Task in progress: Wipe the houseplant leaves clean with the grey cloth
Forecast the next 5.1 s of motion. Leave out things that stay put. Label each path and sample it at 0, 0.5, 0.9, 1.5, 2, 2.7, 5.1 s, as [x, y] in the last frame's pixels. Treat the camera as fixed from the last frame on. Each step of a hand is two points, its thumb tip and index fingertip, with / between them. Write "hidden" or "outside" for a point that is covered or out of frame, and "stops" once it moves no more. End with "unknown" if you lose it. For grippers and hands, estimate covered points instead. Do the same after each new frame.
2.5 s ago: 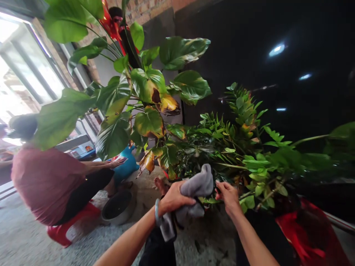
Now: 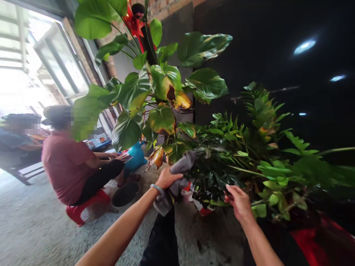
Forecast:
grey cloth: [177, 177] [181, 177] [177, 154] [193, 155] [212, 145] [204, 190] hidden
left hand: [182, 173]/[179, 169] [186, 176]/[184, 172] [180, 155]/[178, 151] [196, 163]/[193, 155] [213, 155]/[211, 148] [208, 187]/[210, 180] unknown

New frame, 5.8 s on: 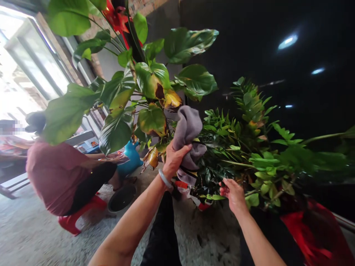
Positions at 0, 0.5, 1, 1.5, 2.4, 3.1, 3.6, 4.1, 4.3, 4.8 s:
grey cloth: [189, 144] [208, 147] [214, 187] [205, 194] [209, 166] [189, 157] [191, 199] [180, 177] [177, 169] [187, 204]
left hand: [192, 148]/[188, 142] [205, 153]/[203, 146] [207, 190]/[211, 177] [203, 203]/[205, 192] [203, 175]/[202, 161] [184, 166]/[181, 158] [186, 201]/[187, 183] unknown
right hand: [221, 178]/[225, 183] [222, 177]/[225, 182] [226, 179]/[227, 182] [224, 180]/[226, 183] [222, 179]/[226, 183] [221, 180]/[225, 183] [221, 180]/[225, 183] [221, 179]/[225, 183] [221, 180]/[225, 183] [215, 181]/[219, 185]

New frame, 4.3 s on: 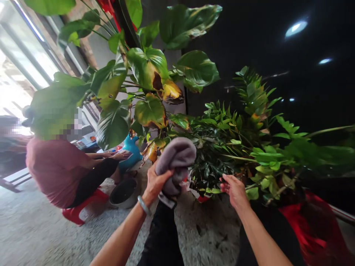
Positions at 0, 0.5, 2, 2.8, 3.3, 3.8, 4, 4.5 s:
grey cloth: [175, 164] [186, 198] [177, 163] [186, 203] [173, 177] [175, 159] [187, 203] [184, 200]
left hand: [174, 171]/[170, 164] [192, 199]/[191, 190] [180, 166]/[178, 161] [189, 202]/[190, 193] [177, 172]/[176, 168] [176, 159]/[174, 155] [187, 208]/[189, 197] [186, 198]/[183, 184]
right hand: [220, 174]/[224, 178] [214, 175]/[218, 179] [206, 176]/[211, 180] [209, 176]/[212, 180] [208, 176]/[211, 180] [207, 176]/[211, 180] [208, 177]/[211, 180] [207, 176]/[205, 182]

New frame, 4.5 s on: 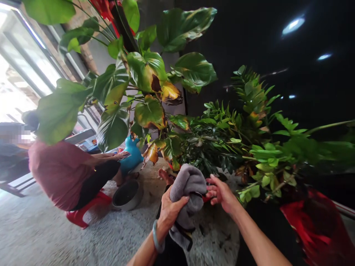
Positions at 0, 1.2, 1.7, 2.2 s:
grey cloth: [186, 199] [196, 216] [195, 219] [200, 213]
left hand: [188, 198]/[185, 184] [193, 200]/[193, 189] unknown
right hand: [208, 175]/[207, 181] [201, 198]/[202, 198] [196, 202]/[196, 199] [226, 164]/[230, 163]

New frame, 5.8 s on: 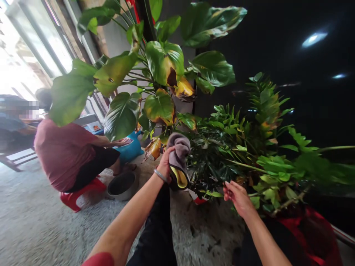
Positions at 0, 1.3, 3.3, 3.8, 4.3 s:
grey cloth: [179, 158] [203, 211] [226, 173] [194, 166] [204, 161]
left hand: [179, 152]/[180, 150] [191, 189]/[199, 185] [190, 168]/[190, 161] [184, 166]/[193, 166] [182, 166]/[195, 169]
right hand: [222, 183]/[225, 186] [215, 202]/[205, 201] [230, 168]/[232, 166] [196, 164]/[201, 159] [205, 165]/[211, 158]

